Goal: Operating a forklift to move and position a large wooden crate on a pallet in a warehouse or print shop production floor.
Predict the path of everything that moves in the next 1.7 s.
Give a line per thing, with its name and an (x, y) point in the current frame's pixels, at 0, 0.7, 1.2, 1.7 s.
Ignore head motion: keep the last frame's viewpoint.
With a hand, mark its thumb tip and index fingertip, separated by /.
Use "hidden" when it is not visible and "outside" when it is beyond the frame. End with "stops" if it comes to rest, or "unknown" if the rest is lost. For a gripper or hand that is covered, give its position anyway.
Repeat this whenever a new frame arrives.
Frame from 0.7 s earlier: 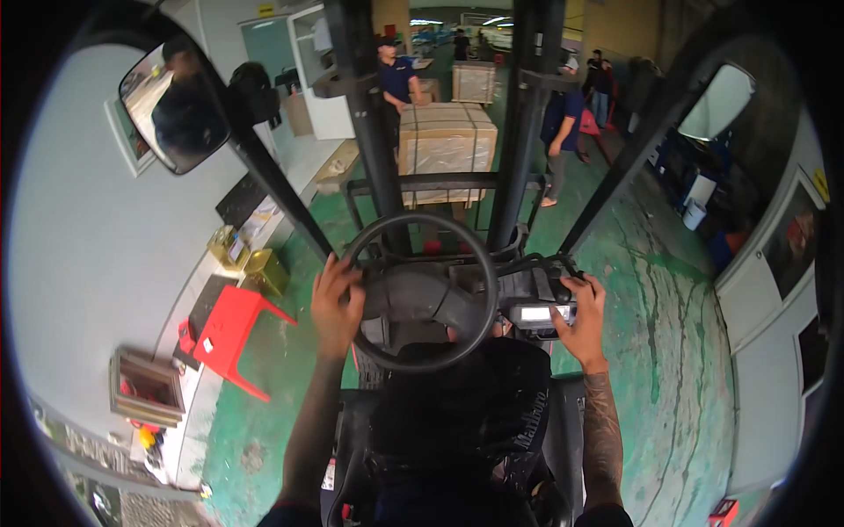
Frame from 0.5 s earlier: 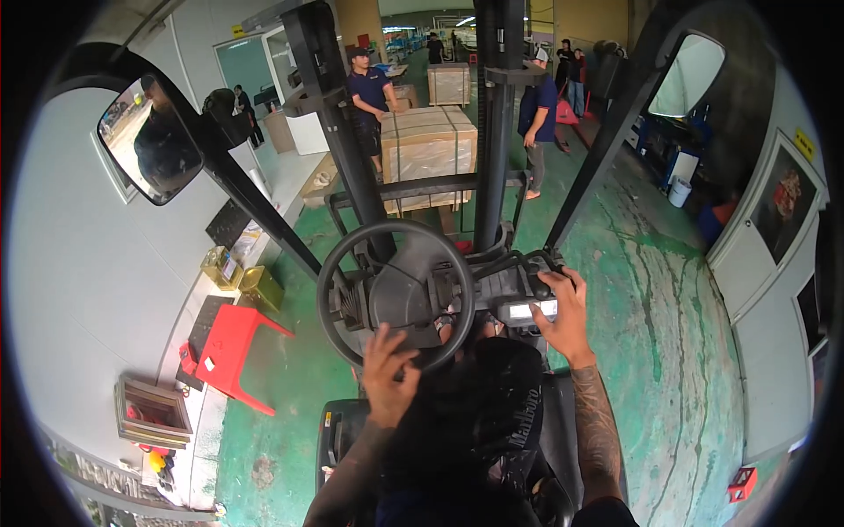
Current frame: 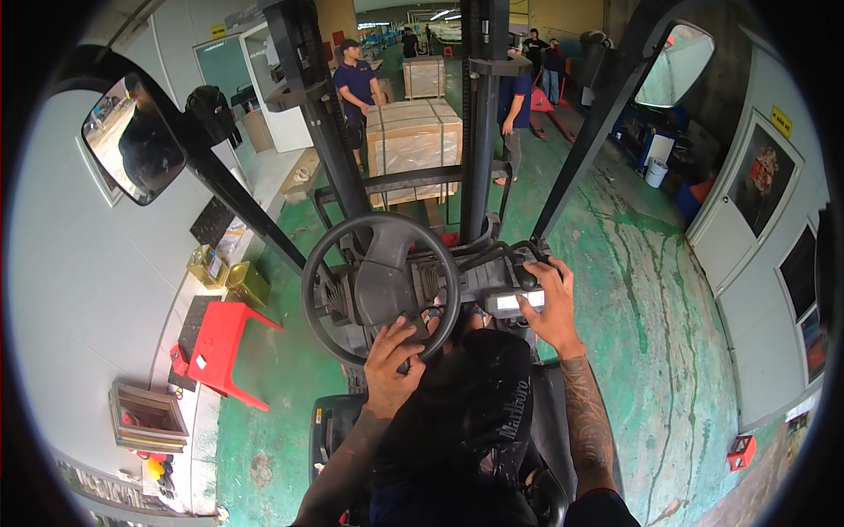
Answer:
black forklift steering wheel: (381, 291) (378, 303) (367, 354) (375, 388)
left hand: (412, 355)/(420, 349) (350, 365)/(355, 361) (362, 274)/(372, 269) (463, 466)/(470, 462)
right hand: (524, 301)/(530, 267) (528, 317)/(534, 282) (538, 379)/(547, 345) (554, 416)/(566, 386)

